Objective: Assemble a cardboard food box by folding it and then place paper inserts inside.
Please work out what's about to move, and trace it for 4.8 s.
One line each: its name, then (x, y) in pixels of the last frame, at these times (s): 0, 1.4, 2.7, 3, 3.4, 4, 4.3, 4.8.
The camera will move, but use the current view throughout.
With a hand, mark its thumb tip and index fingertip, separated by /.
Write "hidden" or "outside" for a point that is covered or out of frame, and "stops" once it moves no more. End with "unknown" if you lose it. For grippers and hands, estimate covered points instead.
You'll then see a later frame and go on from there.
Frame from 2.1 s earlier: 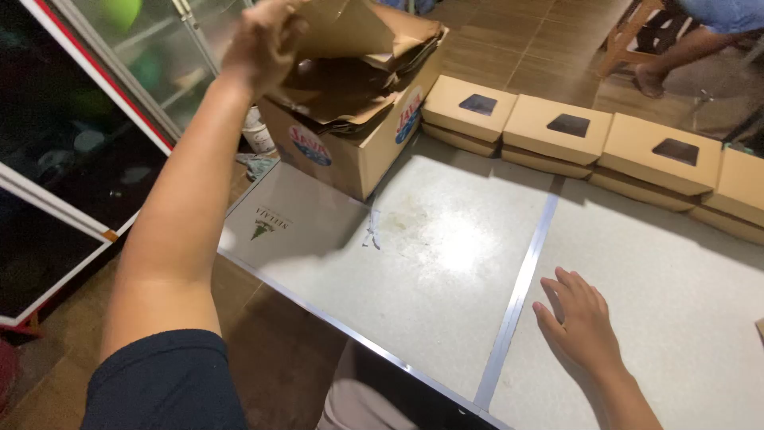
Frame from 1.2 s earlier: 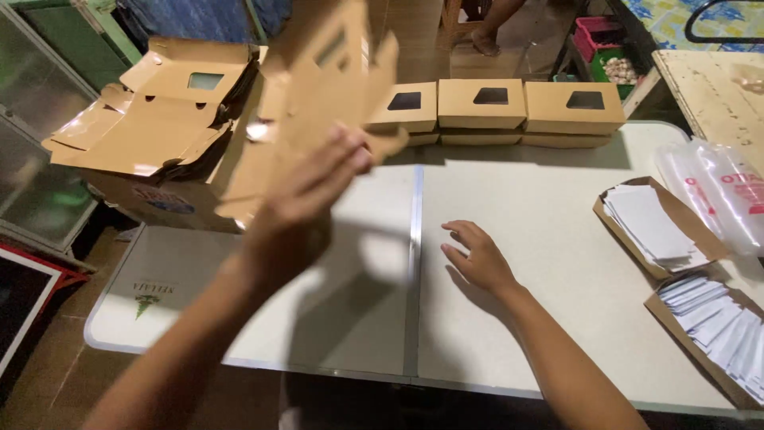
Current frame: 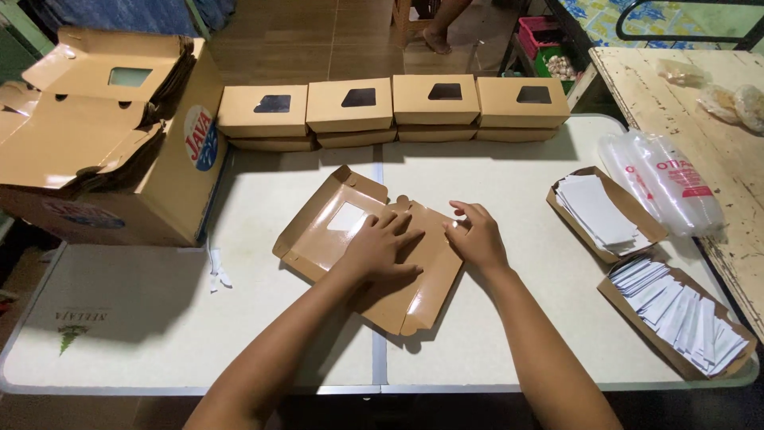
brown cardboard food box blank with window: (372, 251) (359, 250) (360, 257) (358, 258) (362, 260) (385, 264) (396, 268) (395, 269)
left hand: (421, 273)/(422, 234) (414, 261)/(408, 221) (390, 245)/(382, 187) (380, 237)/(381, 186) (389, 245)/(394, 189) (392, 241)/(389, 215) (399, 241)/(399, 221) (393, 242)/(388, 204)
right hand: (447, 225)/(450, 203) (438, 252)/(431, 236) (422, 233)/(421, 210) (402, 256)/(407, 251) (428, 234)/(419, 212) (447, 241)/(436, 219) (420, 235)/(419, 225) (413, 242)/(411, 230)

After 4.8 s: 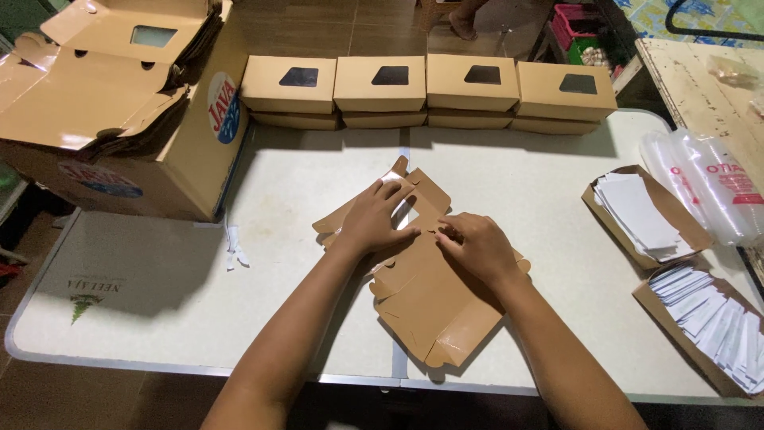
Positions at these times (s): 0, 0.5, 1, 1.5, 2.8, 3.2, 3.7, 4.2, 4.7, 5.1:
brown cardboard food box blank with window: (418, 259) (423, 263) (421, 264) (420, 265) (408, 262) (407, 264) (412, 260) (428, 245) (417, 259) (415, 259)
left hand: (418, 231)/(414, 191) (417, 253)/(421, 212) (417, 252)/(416, 212) (400, 231)/(409, 193) (407, 232)/(410, 204) (396, 232)/(405, 209) (399, 227)/(407, 210) (411, 218)/(419, 211) (400, 215)/(400, 208) (398, 214)/(372, 179)
right hand: (440, 233)/(438, 220) (476, 233)/(469, 215) (436, 209)/(445, 195) (424, 211)/(425, 199) (418, 191)/(416, 178) (412, 191)/(412, 183) (425, 184)/(450, 170) (428, 190)/(449, 169) (417, 207)/(429, 181) (419, 214)/(431, 191)

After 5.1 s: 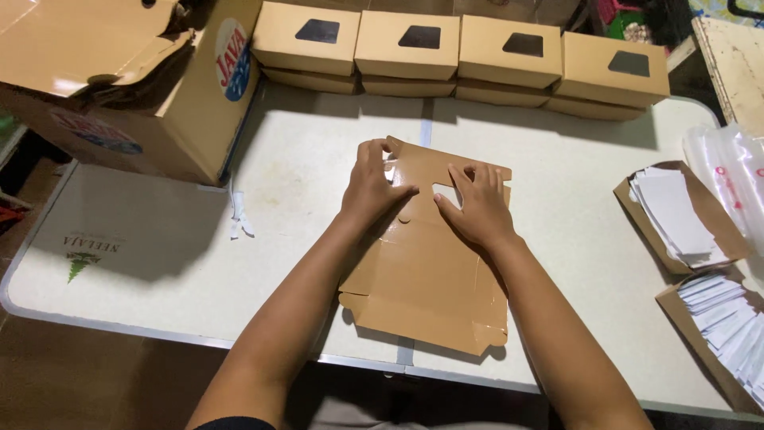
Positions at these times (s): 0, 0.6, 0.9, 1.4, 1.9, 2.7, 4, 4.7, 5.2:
brown cardboard food box blank with window: (430, 242) (431, 249) (430, 247) (432, 239) (432, 233) (451, 216) (453, 212) stops
left hand: (416, 193)/(391, 153) (420, 194)/(416, 169) (413, 186)/(414, 158) (411, 177)/(409, 141) (421, 205)/(425, 190) (413, 185)/(404, 181) (408, 182)/(409, 165) (423, 254)/(435, 231) (403, 248)/(384, 214)
right hand: (437, 194)/(452, 170) (431, 207)/(439, 180) (423, 225)/(433, 186) (433, 210)/(438, 183) (427, 219)/(441, 179) (437, 204)/(466, 168) (440, 201)/(469, 167) stops

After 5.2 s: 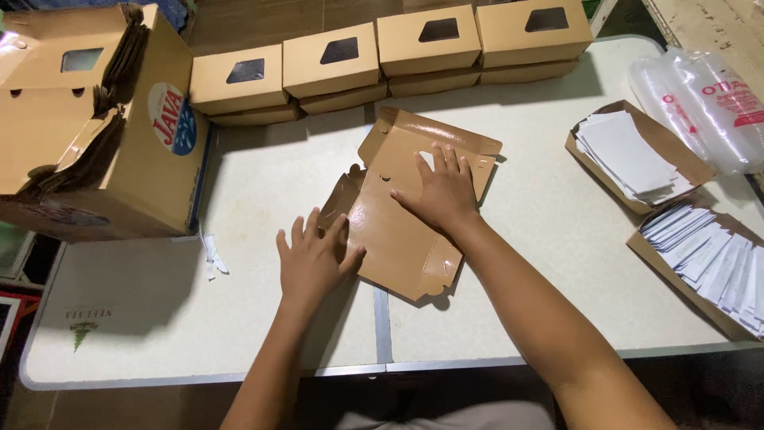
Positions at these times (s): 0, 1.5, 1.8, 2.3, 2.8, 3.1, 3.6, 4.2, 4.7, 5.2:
brown cardboard food box blank with window: (409, 202) (407, 206) (408, 206) (412, 202) (411, 210) (412, 212) (407, 223) (409, 227) (417, 213) (406, 225)
left hand: (363, 249)/(343, 222) (327, 270)/(323, 251) (347, 266)/(349, 260) (369, 236)/(366, 223) (383, 219)/(386, 189) (380, 257)/(381, 201) (376, 291)/(382, 200) (375, 291)/(382, 199) (390, 243)/(395, 214) (385, 255)/(382, 212)
right hand: (391, 193)/(419, 157) (391, 197)/(415, 159) (391, 201)/(409, 161) (392, 201)/(410, 161) (400, 187)/(412, 157) (399, 185)/(415, 137) (399, 188)/(416, 135) (409, 172)/(422, 142) (451, 141)/(445, 129) (415, 233)/(426, 220)

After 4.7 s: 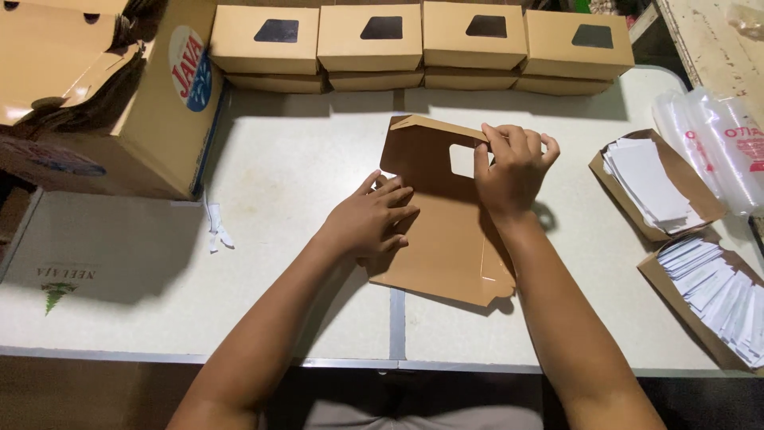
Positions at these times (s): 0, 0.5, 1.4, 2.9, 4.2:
brown cardboard food box blank with window: (442, 213) (436, 224) (458, 235) (390, 210) (393, 195)
left hand: (411, 240)/(418, 210) (410, 252)/(406, 207) (428, 269)/(433, 221) (404, 237)/(409, 210) (401, 220)/(407, 180)
right hand: (486, 145)/(483, 131) (451, 234)/(458, 222) (412, 244)/(413, 188) (471, 199)/(480, 163) (497, 170)/(478, 154)

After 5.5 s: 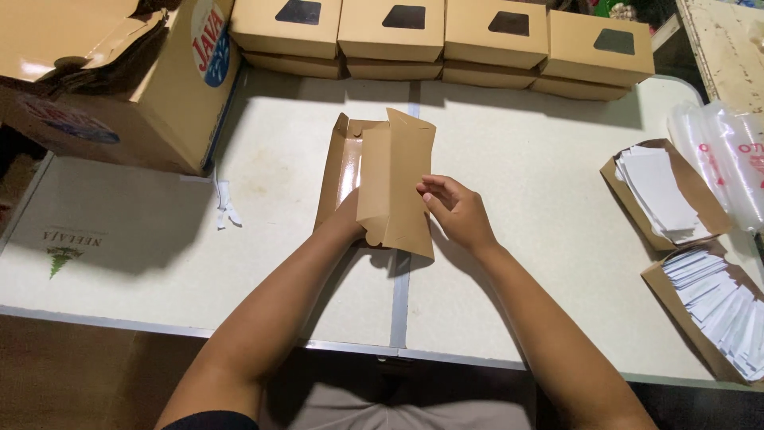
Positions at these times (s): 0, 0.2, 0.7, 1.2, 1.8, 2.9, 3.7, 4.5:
brown cardboard food box blank with window: (382, 183) (379, 182) (401, 192) (401, 170) (346, 214) (366, 167) (351, 207) (334, 206)
left hand: (399, 220)/(412, 191) (399, 224)/(412, 195) (400, 239)/(427, 205) (421, 231)/(426, 213) (411, 191)/(421, 182) (421, 196)/(429, 199) (417, 213)/(426, 208) (419, 201)/(423, 196)
right hand: (424, 196)/(422, 179) (437, 188)/(433, 171) (484, 166)/(498, 147) (492, 167)/(485, 166) (437, 194)/(430, 191) (440, 191)/(446, 200) (432, 205)/(436, 213) (435, 191)/(433, 199)

